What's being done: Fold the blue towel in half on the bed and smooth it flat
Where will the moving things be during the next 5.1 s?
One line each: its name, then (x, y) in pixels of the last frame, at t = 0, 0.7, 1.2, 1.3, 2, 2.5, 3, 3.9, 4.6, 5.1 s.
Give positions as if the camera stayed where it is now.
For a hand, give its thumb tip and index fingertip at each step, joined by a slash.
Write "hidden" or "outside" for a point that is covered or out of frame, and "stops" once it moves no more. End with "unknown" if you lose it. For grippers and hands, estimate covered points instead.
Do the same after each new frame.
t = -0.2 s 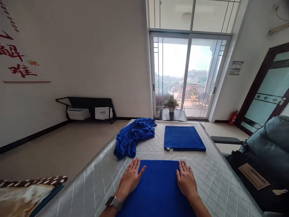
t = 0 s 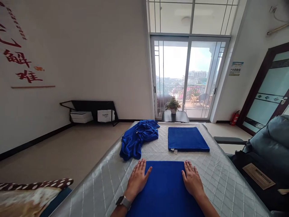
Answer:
left hand: (150, 169)/(146, 160) (150, 169)/(146, 160) (150, 170)/(146, 161) (151, 167)/(145, 160) (181, 175)/(180, 165) (153, 170)/(149, 161) (169, 168)/(163, 158) (153, 168)/(148, 160) (182, 181)/(177, 168) (158, 183)/(157, 171)
right hand: (183, 172)/(185, 162) (183, 172)/(185, 163) (183, 172)/(185, 162) (183, 172)/(185, 162) (184, 173)/(184, 163) (183, 172)/(185, 162) (183, 172)/(185, 162) (183, 172)/(185, 162) (185, 186)/(186, 173) (185, 184)/(187, 170)

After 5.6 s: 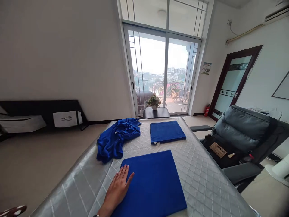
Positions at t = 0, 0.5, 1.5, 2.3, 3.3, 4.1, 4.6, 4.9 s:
left hand: (131, 177)/(131, 168) (130, 176)/(132, 169) (160, 161)/(156, 153) (157, 162)/(154, 154) (134, 169)/(128, 162) (158, 184)/(155, 169) (129, 201)/(122, 185) (149, 197)/(143, 179)

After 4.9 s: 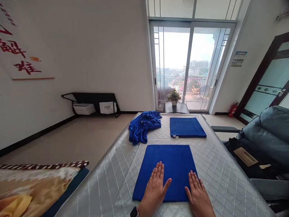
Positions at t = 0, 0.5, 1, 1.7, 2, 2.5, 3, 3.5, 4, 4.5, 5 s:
left hand: (169, 181)/(164, 165) (173, 192)/(170, 174) (154, 193)/(147, 177) (181, 179)/(178, 164) (182, 170)/(179, 158) (152, 169)/(148, 158) (153, 170)/(148, 158) (187, 156)/(185, 147) (169, 151)/(167, 145) (156, 152)/(152, 145) (156, 151)/(152, 145)
right hand: (185, 188)/(188, 175) (185, 188)/(188, 176) (186, 185)/(188, 173) (185, 168)/(186, 159) (185, 168)/(186, 158) (185, 167)/(187, 158) (183, 152)/(185, 145) stops

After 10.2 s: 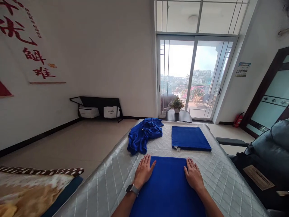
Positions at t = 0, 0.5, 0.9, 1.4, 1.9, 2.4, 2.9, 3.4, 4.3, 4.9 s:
left hand: (155, 163)/(151, 155) (155, 162)/(152, 154) (155, 162)/(151, 155) (155, 162)/(150, 155) (155, 162)/(150, 154) (192, 179)/(190, 167) (153, 173)/(149, 163) (152, 173)/(149, 162) (194, 195)/(190, 178) (153, 188)/(148, 174)

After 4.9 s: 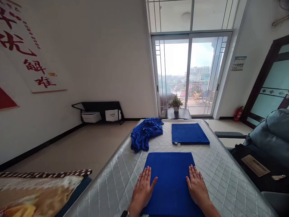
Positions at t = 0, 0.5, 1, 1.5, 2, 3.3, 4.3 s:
left hand: (156, 180)/(151, 168) (155, 180)/(151, 168) (165, 183)/(162, 169) (177, 202)/(176, 182) (153, 201)/(147, 186) (187, 176)/(185, 163) (156, 166)/(152, 157)
right hand: (187, 178)/(189, 167) (188, 183)/(190, 172) (188, 194)/(191, 180) (189, 196)/(191, 183) (190, 197)/(191, 183) (187, 176)/(187, 166) (187, 163)/(189, 156)

